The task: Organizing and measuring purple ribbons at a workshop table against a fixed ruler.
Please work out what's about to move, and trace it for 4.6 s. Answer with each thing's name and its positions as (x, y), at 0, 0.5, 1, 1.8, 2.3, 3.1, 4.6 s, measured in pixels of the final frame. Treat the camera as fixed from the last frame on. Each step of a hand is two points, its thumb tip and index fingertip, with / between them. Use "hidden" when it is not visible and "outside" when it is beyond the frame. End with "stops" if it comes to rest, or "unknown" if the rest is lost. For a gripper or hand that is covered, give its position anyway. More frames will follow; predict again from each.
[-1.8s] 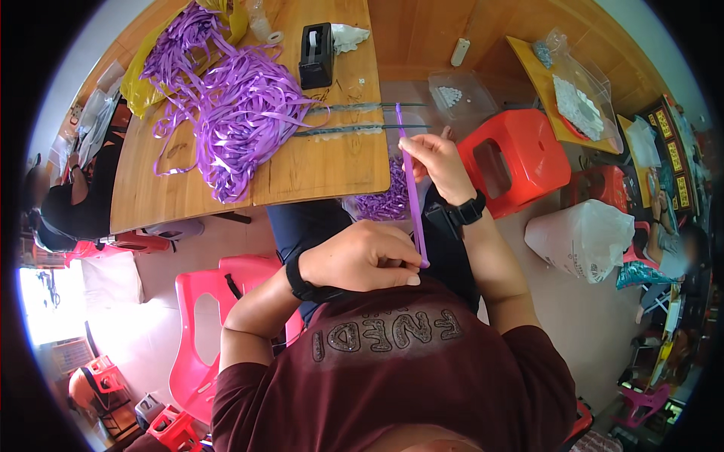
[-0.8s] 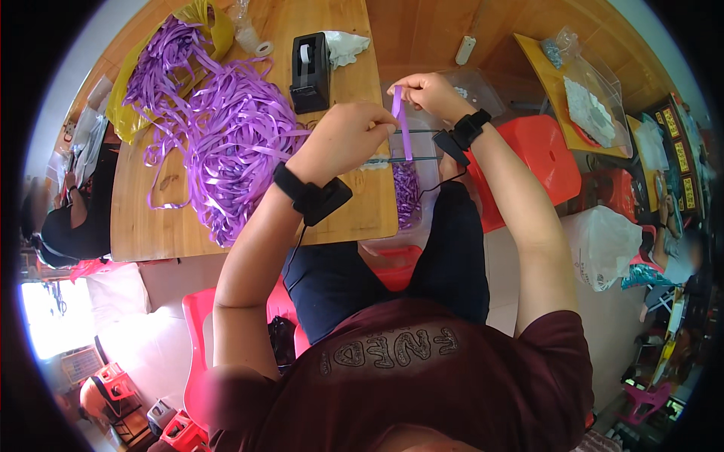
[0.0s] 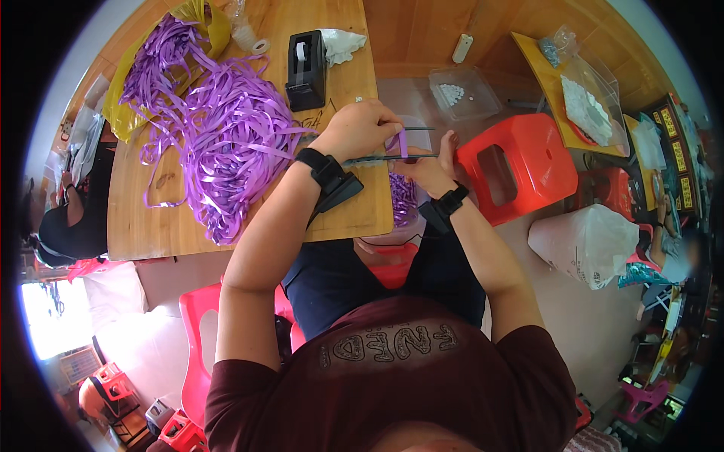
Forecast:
purple ribbon strip: (404, 144) (405, 142) (402, 143) (406, 176) (404, 179) (406, 167) (402, 131)
left hand: (398, 129)/(398, 128) (396, 128)/(396, 124) (395, 128)/(394, 125) (394, 126)/(388, 124) (394, 126)/(387, 123) (393, 122)/(386, 119) (395, 116)/(389, 116)
right hand: (388, 166)/(386, 156) (387, 154)/(399, 147) (387, 154)/(393, 146) (409, 237)/(405, 235) (406, 244)/(400, 236) (419, 213)/(417, 214) (399, 109)/(393, 105)

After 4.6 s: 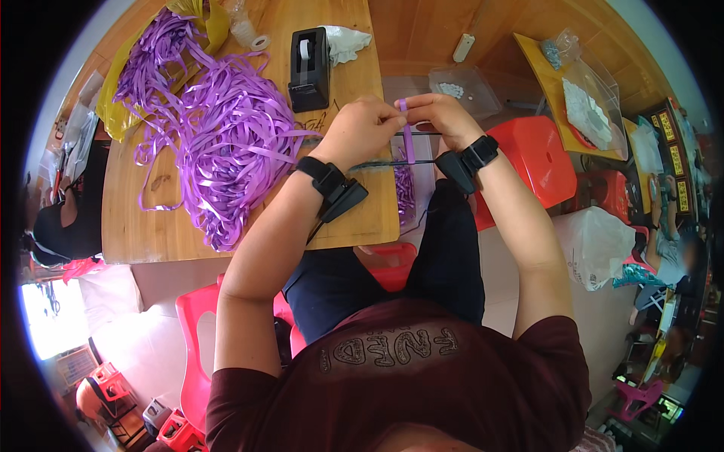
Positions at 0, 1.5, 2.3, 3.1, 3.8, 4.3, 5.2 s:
purple ribbon strip: (407, 134) (407, 147) (420, 145) (485, 172) (474, 213) (459, 255) (447, 207)
left hand: (402, 120)/(395, 119) (403, 131)/(398, 129) (404, 130)/(404, 122) (427, 149)/(428, 134) (423, 268)/(431, 273) (450, 216)/(462, 228) (437, 210)/(438, 207)
right hand: (404, 112)/(398, 107) (414, 152)/(407, 150) (449, 131)/(443, 120) (524, 183)/(524, 172) (536, 186)/(535, 174) (453, 255)/(456, 247) (457, 209)/(457, 198)

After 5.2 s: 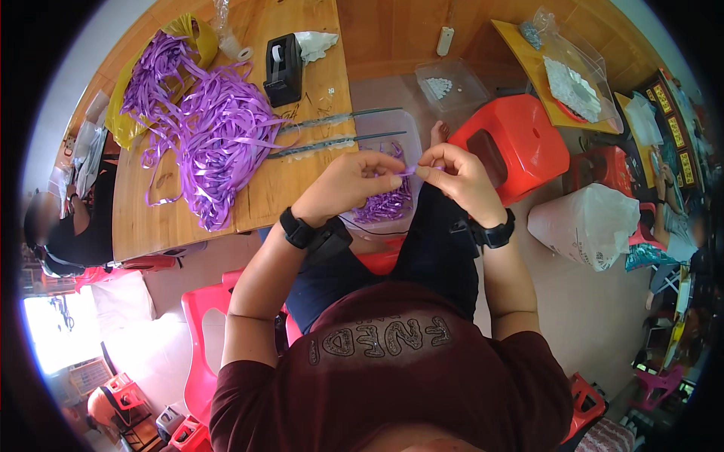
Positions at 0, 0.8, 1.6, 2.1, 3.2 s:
purple ribbon strip: (408, 172) (422, 158) (383, 119) (379, 158) (378, 177)
left hand: (397, 173)/(400, 173) (414, 169)/(420, 169) (367, 126)/(374, 108) (367, 129)/(373, 107) (379, 241)/(379, 239)
right hand: (420, 172)/(420, 164) (430, 156)/(419, 144) (382, 116)/(374, 110) (379, 190)/(382, 199) (384, 226)/(387, 233)

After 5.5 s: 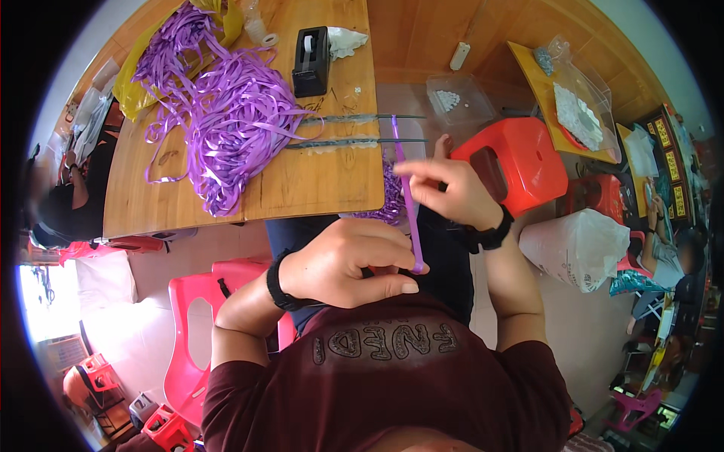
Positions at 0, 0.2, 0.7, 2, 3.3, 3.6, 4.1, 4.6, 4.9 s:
purple ribbon strip: (407, 198) (416, 173) (393, 118) (396, 163) (397, 129) stops
left hand: (409, 286)/(417, 271) (413, 237)/(422, 216) (389, 101)/(387, 96) (390, 117)/(386, 116) (392, 112)/(390, 112) (391, 117)/(388, 116) (390, 109)/(387, 113) (396, 134)/(390, 151) (399, 144)/(397, 157)
right hand: (413, 176)/(404, 168) (412, 146)/(399, 142) (391, 84)/(385, 82) (393, 221)/(392, 219) (401, 107)/(395, 106) (397, 140)/(388, 133) (396, 147)/(388, 153) (401, 148)/(395, 160) (356, 64)/(354, 73)

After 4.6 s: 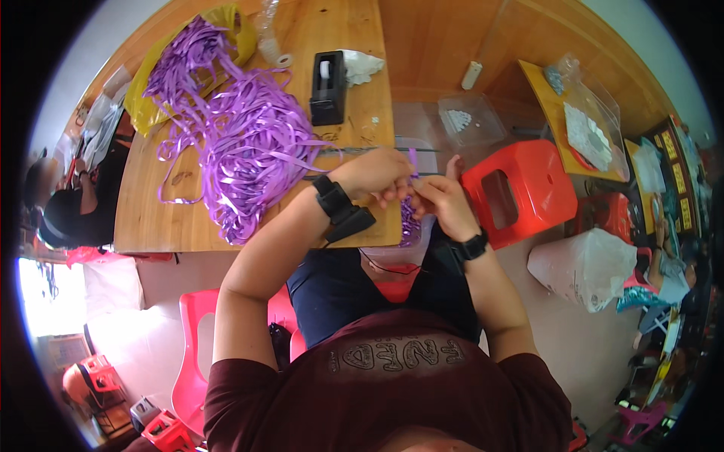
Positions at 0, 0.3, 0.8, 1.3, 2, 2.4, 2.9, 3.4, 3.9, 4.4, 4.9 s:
small piece of clear tape: hidden hidden (325, 80) (335, 130) (419, 160) hidden hidden hidden hidden hidden hidden
left hand: (414, 167)/(408, 184) (417, 178)/(415, 190) (412, 185)/(414, 199) (422, 182)/(416, 201) (419, 180)/(415, 191) unknown
right hand: (419, 181)/(412, 193) (376, 97)/(374, 105) (324, 75)/(329, 78) (336, 123)/(342, 130) (420, 161)/(429, 159) (426, 159)/(443, 152) (433, 164)/(415, 165) (432, 164)/(421, 163) (411, 165)/(397, 164) (433, 143)/(404, 157) (411, 162)/(392, 168)

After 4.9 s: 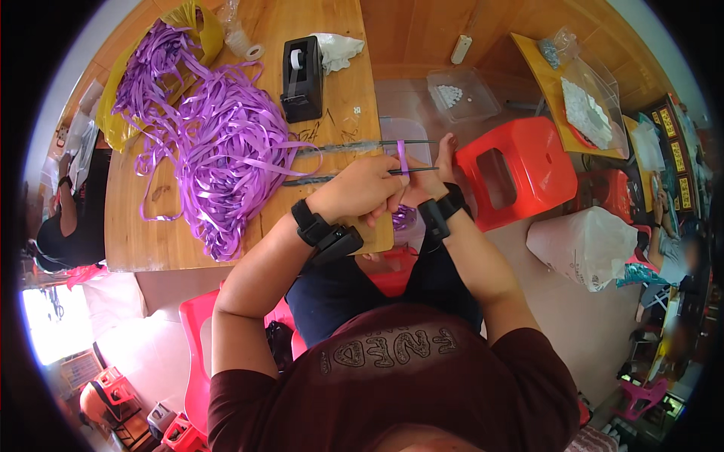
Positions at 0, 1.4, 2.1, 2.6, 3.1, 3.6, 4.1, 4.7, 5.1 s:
purple ribbon strip: hidden (303, 147) (384, 210) (436, 213) (430, 221) (422, 253) (418, 217) (442, 220) (430, 194)
left hand: (403, 182)/(403, 187) (292, 171)/(301, 158) (358, 240)/(364, 222) (360, 256)/(360, 261) (381, 246)/(377, 231) (392, 218)/(393, 226) (405, 188)/(396, 217) (415, 172)/(407, 203) (436, 195)/(426, 206)
right hand: (400, 153)/(379, 161) (424, 177)/(422, 167) (380, 198)/(368, 181) (502, 188)/(502, 161) (503, 209)/(497, 193) (470, 224)/(480, 188) (420, 247)/(421, 203) (456, 194)/(457, 181) (438, 193)/(431, 181)

